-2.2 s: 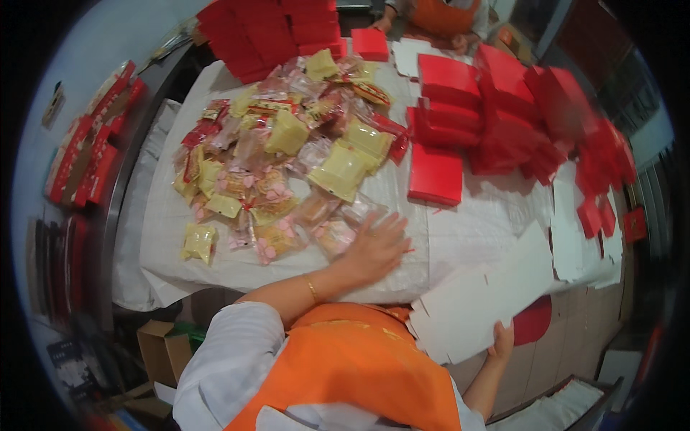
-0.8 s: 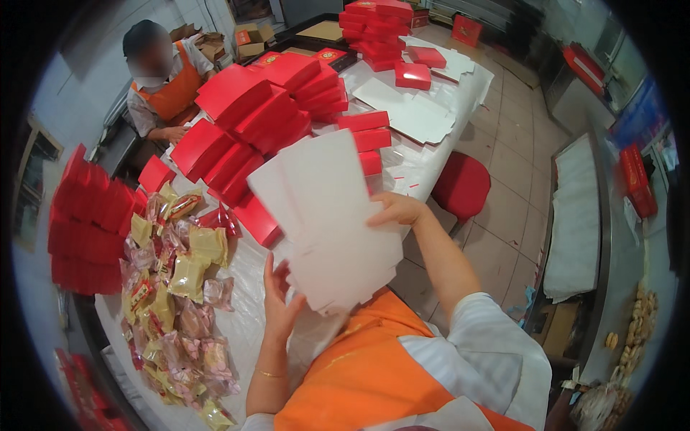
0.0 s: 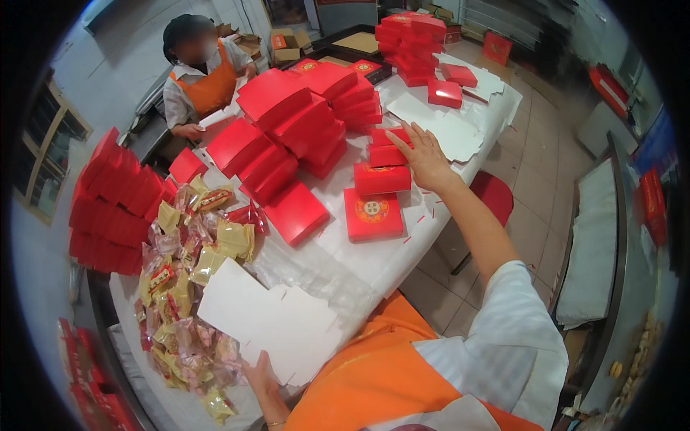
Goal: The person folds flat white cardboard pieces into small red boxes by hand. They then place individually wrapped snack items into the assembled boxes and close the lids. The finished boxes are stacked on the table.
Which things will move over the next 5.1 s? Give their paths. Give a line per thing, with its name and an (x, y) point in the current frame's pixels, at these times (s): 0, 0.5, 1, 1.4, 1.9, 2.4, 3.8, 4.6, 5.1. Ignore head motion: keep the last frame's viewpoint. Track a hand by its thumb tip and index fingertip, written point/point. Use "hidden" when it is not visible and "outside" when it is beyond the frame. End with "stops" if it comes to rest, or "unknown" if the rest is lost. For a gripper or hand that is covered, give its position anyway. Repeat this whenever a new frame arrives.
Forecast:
red box with gold emblem: (373, 213) (373, 213) (373, 213) (373, 213) (373, 213) (373, 213) (370, 214) (370, 312) (378, 177)
red box with gold emblem: (382, 178) (382, 178) (382, 178) (382, 178) (367, 176) (365, 151) (360, 151) stops
pair of red boxes: (388, 147) (377, 133) (374, 130) (370, 133) (375, 124) stops
right hand: (415, 165)/(389, 132) (388, 150)/(379, 107) (373, 139)/(371, 104) (355, 137)/(357, 101) (385, 200)/(374, 168) (372, 155)/(384, 133) (371, 212)/(379, 191) (376, 307)/(367, 283) (399, 169)/(395, 162)

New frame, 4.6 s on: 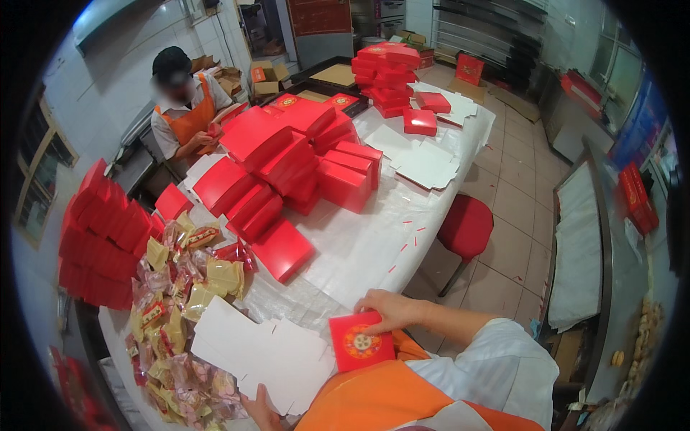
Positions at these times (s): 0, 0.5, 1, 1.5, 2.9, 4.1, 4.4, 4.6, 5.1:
stack of flat white cardboard box blanks: (264, 353) (264, 355) (265, 357) (268, 354) (267, 353) (247, 291) (242, 305) (242, 305) (233, 297)
red box with gold emblem: (361, 340) (358, 211) (341, 158) (348, 155) hidden hidden hidden hidden hidden
plain red box: (282, 249) (282, 249) (282, 249) (285, 243) (345, 146) (340, 154) stops
left hand: (262, 387)/(244, 378) (264, 386)/(246, 377) (264, 385)/(249, 379) (267, 384)/(254, 377) (268, 385)/(253, 378) (264, 345)/(248, 332) (254, 344)/(231, 328) (254, 332)/(220, 312) (239, 327)/(230, 311)
right hand: (367, 335)/(356, 313) (379, 202)/(374, 195) (359, 141)/(365, 125) (298, 239)/(305, 229) (357, 124)/(361, 112) (281, 297)/(274, 280) (274, 302)/(266, 276) (261, 310)/(249, 277) (279, 282)/(275, 260)

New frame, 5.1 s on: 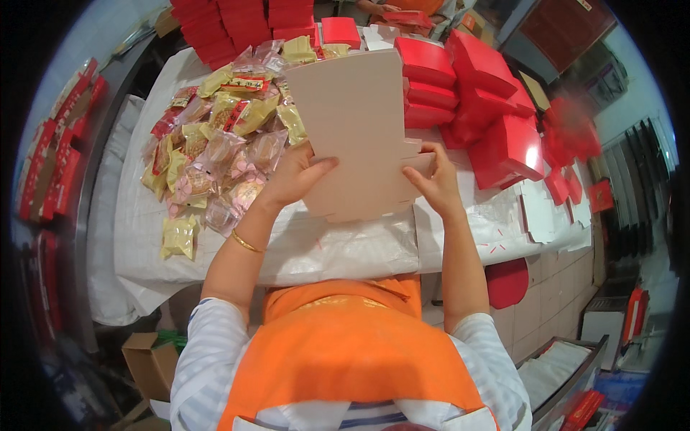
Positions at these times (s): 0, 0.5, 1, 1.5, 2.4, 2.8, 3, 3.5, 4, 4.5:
stack of flat white cardboard box blanks: (356, 140) (353, 141) (356, 200) (361, 208) (393, 156) (378, 156) (384, 155) (383, 153) (364, 211) (377, 220)
left hand: (337, 166)/(342, 147) (330, 162)/(328, 142) (335, 213)/(333, 199) (336, 223)/(336, 210) (333, 200)/(334, 187) (331, 199)/(332, 185) (330, 198)/(332, 186) (334, 200)/(333, 185) (338, 231)/(336, 223) (354, 228)/(357, 218)
right hand: (401, 169)/(416, 152) (399, 171)/(410, 157) (395, 224)/(404, 191) (382, 266)/(374, 244) (403, 206)/(412, 193) (396, 207)/(403, 191) (395, 203)/(402, 194) (400, 201)/(415, 190) (400, 233)/(411, 217) (389, 272)/(389, 249)

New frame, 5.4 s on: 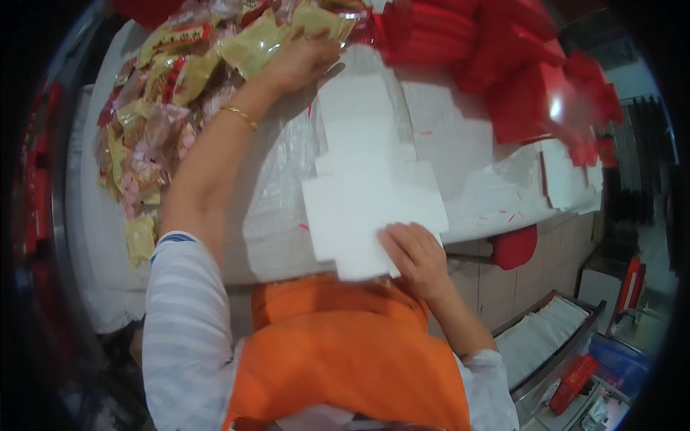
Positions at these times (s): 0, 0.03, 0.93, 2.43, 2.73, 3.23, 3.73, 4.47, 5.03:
stack of flat white cardboard box blanks: (367, 183) (364, 182) (346, 163) (347, 164) (347, 159) (348, 148) (349, 162) (350, 164) (350, 157)
pile of wrapped snacks: (189, 92) (184, 93) (186, 128) stops
left hand: (328, 66)/(337, 55) (326, 70)/(335, 59) (315, 240)/(329, 224) (323, 229)/(328, 221) (329, 223)/(331, 206) (334, 222)/(333, 213) (325, 241)/(338, 225) (335, 247)/(336, 242) (342, 241)/(337, 231)
right hand: (398, 253)/(390, 237) (392, 250)/(384, 234) (379, 237)/(372, 224) (377, 233)/(378, 225) (369, 216)/(378, 210) (355, 218)/(364, 207) (354, 253)/(356, 246) (354, 250)/(364, 247) (352, 244)/(359, 237)

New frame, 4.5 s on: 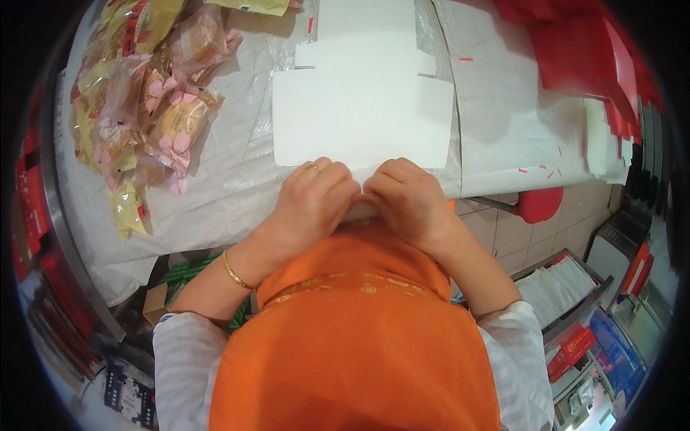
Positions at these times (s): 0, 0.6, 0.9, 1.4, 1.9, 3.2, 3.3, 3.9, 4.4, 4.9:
stack of flat white cardboard box blanks: (364, 92) (364, 84) (365, 87) (359, 92) (370, 109) (327, 124) (330, 124) (329, 114) (323, 111) (331, 124)
left hand: (347, 196)/(348, 190) (356, 188)/(350, 177) (287, 132)/(278, 117) (301, 105)/(286, 89) (336, 133)/(325, 107) (343, 200)/(355, 173) (342, 196)/(356, 173) (339, 177)/(338, 164) (350, 169)/(342, 143) (338, 208)/(358, 189)
right hand: (371, 198)/(383, 196) (367, 191)/(377, 184) (368, 194)/(376, 192) (368, 197)/(374, 197) (401, 225)/(403, 196) (409, 187)/(384, 169) (406, 190)/(384, 171) (392, 175)/(394, 166) (385, 158)/(393, 143) (387, 204)/(382, 195)

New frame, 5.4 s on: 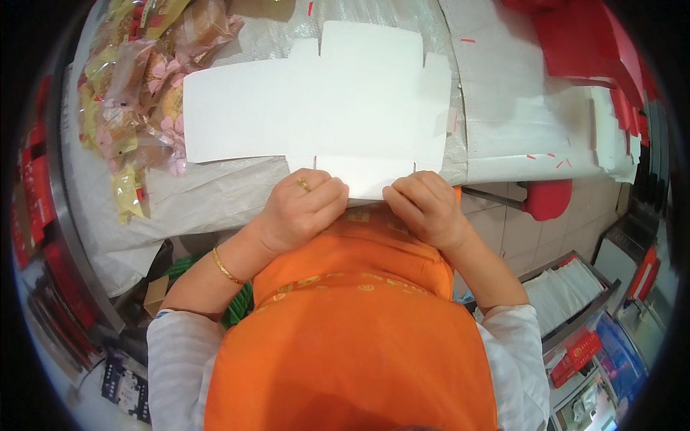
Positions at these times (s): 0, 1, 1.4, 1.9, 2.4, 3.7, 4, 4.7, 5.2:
stack of flat white cardboard box blanks: (332, 108) (325, 98) (325, 93) (335, 137) (332, 159) (382, 113) (375, 111) (375, 97) (376, 106)
left hand: (334, 202)/(344, 191) (350, 173)/(347, 163) (354, 178)/(348, 172) (330, 208)/(348, 196) (315, 231)/(332, 220) (337, 194)/(351, 165) (323, 183)/(338, 162) (329, 158)/(310, 136) (326, 174)/(330, 151)
right hand: (396, 201)/(393, 195) (386, 172)/(392, 157) (389, 175)/(394, 168) (425, 91)/(438, 70) (388, 94)/(417, 90) (381, 170)/(372, 164) (390, 206)/(396, 178) (385, 156)/(391, 143) (374, 178)/(376, 161)

